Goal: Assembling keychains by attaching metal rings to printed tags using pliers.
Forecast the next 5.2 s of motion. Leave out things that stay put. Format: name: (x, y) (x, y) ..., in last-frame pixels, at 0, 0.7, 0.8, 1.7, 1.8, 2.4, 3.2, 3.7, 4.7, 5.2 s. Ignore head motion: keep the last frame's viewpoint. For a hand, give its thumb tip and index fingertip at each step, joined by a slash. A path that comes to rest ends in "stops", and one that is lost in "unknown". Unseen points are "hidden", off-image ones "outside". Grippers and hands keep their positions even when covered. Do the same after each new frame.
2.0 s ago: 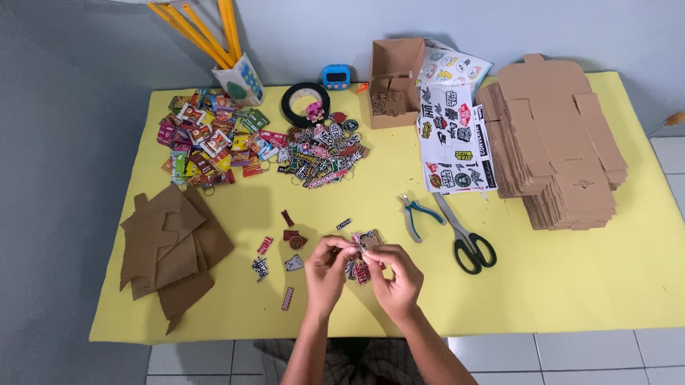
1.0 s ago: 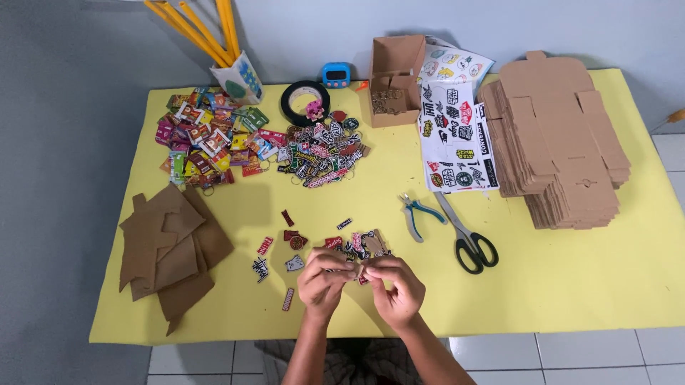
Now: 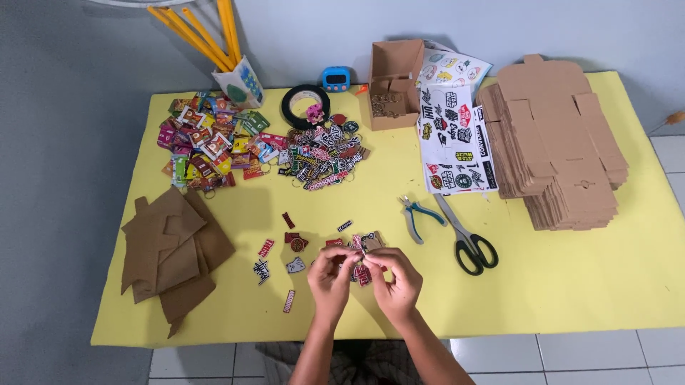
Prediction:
narrow red printed tag: (356, 256) (329, 235) (330, 234) (362, 200) (369, 195) (371, 184) (371, 182) (370, 182) (371, 182) (377, 190)
thin metal needle: (363, 255) (365, 242) (371, 241) (379, 226) (379, 225) (382, 219) stops
left hand: (357, 257)/(351, 252) (327, 235)/(317, 231) (329, 234)/(317, 232) (364, 201)/(364, 198) (372, 197)/(370, 193) (370, 183)/(370, 183) (369, 184)/(369, 184) (370, 184)/(369, 182) (370, 183)/(369, 183) (378, 192)/(377, 189)
right hand: (368, 261)/(367, 256) (376, 254)/(377, 249) (377, 245)/(373, 242) (378, 228)/(383, 224) (379, 225)/(384, 221) (368, 95)/(376, 111) (384, 95)/(384, 112) (379, 99)/(383, 116) (397, 91)/(390, 89) (394, 100)/(391, 95)

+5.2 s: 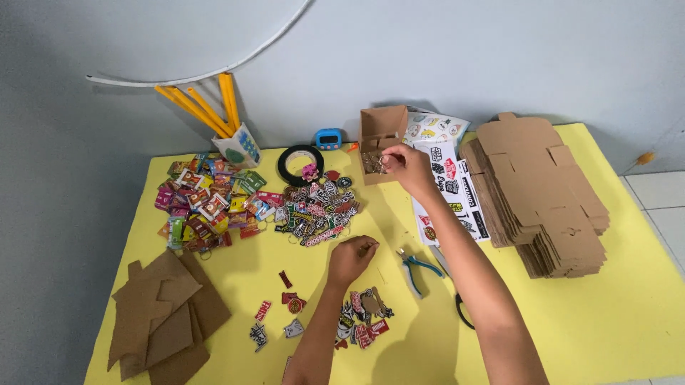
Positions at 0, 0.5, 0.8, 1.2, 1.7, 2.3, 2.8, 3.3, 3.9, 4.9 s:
narrow red printed tag: (374, 245) (365, 276) (361, 289) (361, 292) (360, 292) (359, 296) (359, 296) (359, 295) (361, 293) (362, 285)
metal key ring with chain: (383, 164) (375, 229) (361, 260) (363, 274) (364, 283) (361, 289) (361, 289) (359, 289) (359, 289) (336, 287)
left hand: (374, 247)/(374, 244) (366, 280)/(364, 270) (364, 284)/(345, 267) (362, 288)/(350, 281) (359, 292)/(356, 287) (358, 293)/(358, 289) (362, 296)/(356, 286) (361, 297)/(352, 278) (359, 293)/(350, 278) (333, 288)/(326, 275)
right hand: (385, 161)/(382, 156) (378, 224)/(372, 217) (365, 255)/(359, 246) (370, 268)/(364, 257) (371, 284)/(364, 267) (365, 291)/(361, 285) (370, 289)/(365, 289) (370, 289)/(367, 293) (369, 291)/(364, 290) (380, 281)/(382, 267)

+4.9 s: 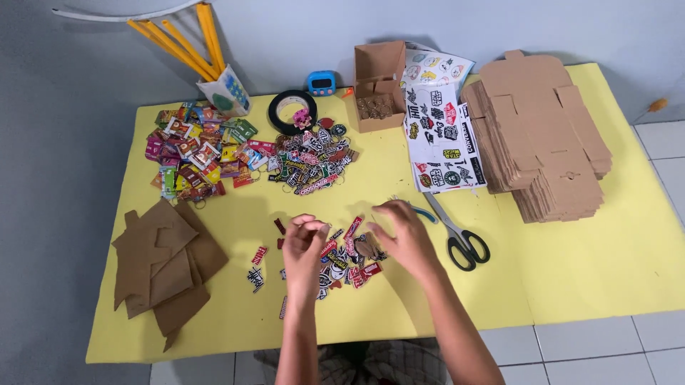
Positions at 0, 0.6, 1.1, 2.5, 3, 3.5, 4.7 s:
blue-handled pliers: (412, 210) (402, 211) (375, 222) (343, 233) (348, 234) (349, 232) (335, 237)
metal key ring with chain: (326, 229) (317, 233) (332, 236) (346, 236) (349, 239) stops
left hand: (323, 230)/(316, 218) (311, 234)/(298, 223) (331, 238)/(322, 225) (342, 236)/(324, 230) (324, 256)/(324, 255) (320, 260)/(319, 258) (344, 247)/(328, 228)
right hand: (370, 223)/(372, 209) (397, 229)/(421, 207) (376, 233)/(380, 221) (364, 253)/(367, 224) (370, 253)/(375, 226) (370, 252)/(375, 226) (367, 257)/(370, 226)

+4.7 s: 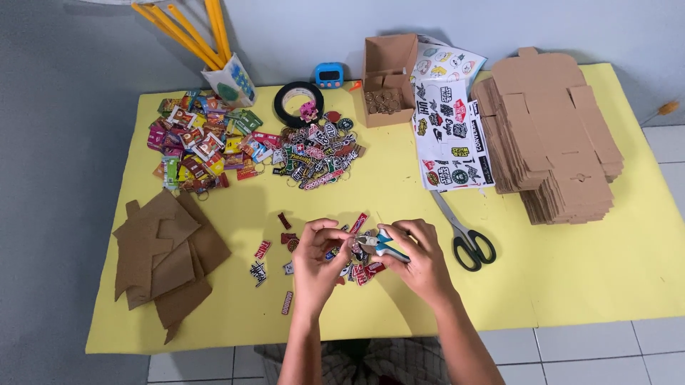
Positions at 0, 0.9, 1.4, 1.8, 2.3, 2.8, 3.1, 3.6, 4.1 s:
blue-handled pliers: (381, 245) (382, 246) (384, 250) (402, 235) (418, 233) (403, 244) (403, 247) (404, 249) (399, 254)
narrow red printed tag: (359, 222) (359, 222) (359, 222) (359, 222) (359, 219) (371, 242) stops
metal key ring with chain: (354, 238) (355, 242) (357, 246) (381, 231) (395, 230) (382, 237) (383, 244) stops
left hand: (353, 244)/(337, 224) (355, 248)/(338, 227) (356, 249)/(341, 227) (355, 216)/(353, 209) (361, 215)/(362, 213) (374, 235)/(374, 230) (378, 239)/(377, 234) (376, 240)/(378, 242) (374, 238)/(378, 242)
right hand: (376, 255)/(380, 224) (377, 259)/(380, 227) (379, 263)/(381, 229) (396, 246)/(398, 218) (412, 242)/(417, 219) (403, 249)/(396, 244) (407, 252)/(395, 247) (408, 254)/(402, 260) (406, 254)/(403, 268)

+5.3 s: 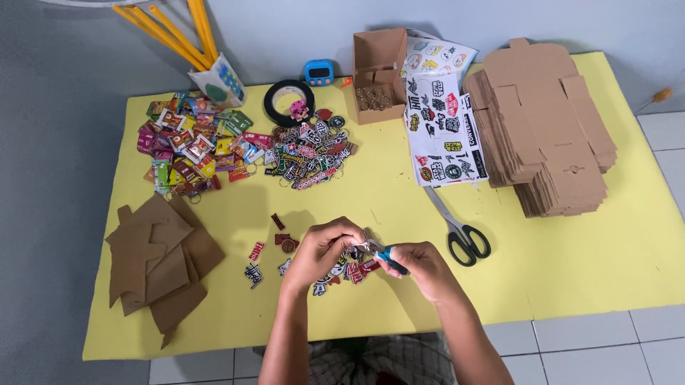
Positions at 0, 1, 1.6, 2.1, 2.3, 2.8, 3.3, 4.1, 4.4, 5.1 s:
blue-handled pliers: (385, 257) (385, 254) (385, 259) (390, 261) (392, 259) (392, 260) (391, 261) (386, 260) (381, 262) (369, 253)
metal key ring with chain: (366, 247) (365, 247) (363, 252) (366, 252) (366, 249) (365, 250) (369, 248) (362, 248) (357, 251) (349, 240)
left hand: (358, 240)/(363, 245) (355, 240)/(361, 247) (350, 248)/(356, 257) (352, 247)/(357, 252) (360, 250)/(357, 244) (360, 251)/(364, 245) (362, 252)/(365, 249) (353, 246)/(356, 243) (346, 250)/(352, 250) (337, 244)/(345, 240)
right hand: (391, 251)/(392, 274) (381, 260)/(372, 253) (379, 269)/(374, 255) (378, 271)/(395, 244) (380, 267)/(400, 243) (382, 267)/(402, 243) (381, 271)/(400, 243) (380, 274)/(392, 236) (373, 275)/(385, 234) (360, 265)/(370, 223)

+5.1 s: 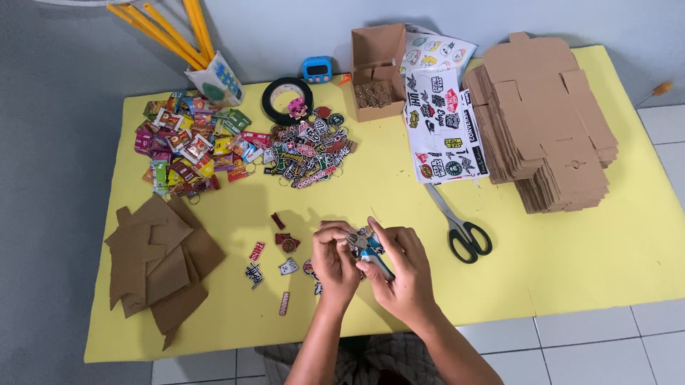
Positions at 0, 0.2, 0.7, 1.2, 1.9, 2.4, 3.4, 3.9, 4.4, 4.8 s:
blue-handled pliers: (370, 250) (369, 249) (371, 245) (372, 244) (368, 246) (369, 244) (366, 241) (372, 238) (380, 241) (382, 241)
left hand: (339, 241)/(346, 238) (338, 239)/(345, 236) (344, 229)/(348, 231) (347, 229)/(348, 228) (341, 232)/(346, 232) (344, 229)/(346, 232) (340, 226)/(343, 229) (344, 232)/(345, 233) (353, 236)/(353, 239) (353, 235)/(353, 238)
right hand: (362, 262)/(371, 220) (360, 260)/(370, 218) (356, 254)/(367, 219) (357, 251)/(369, 218) (358, 254)/(368, 215) (357, 252)/(365, 219) (356, 250)/(364, 216) (366, 252)/(368, 209) (375, 257)/(372, 213) (376, 255)/(372, 215)

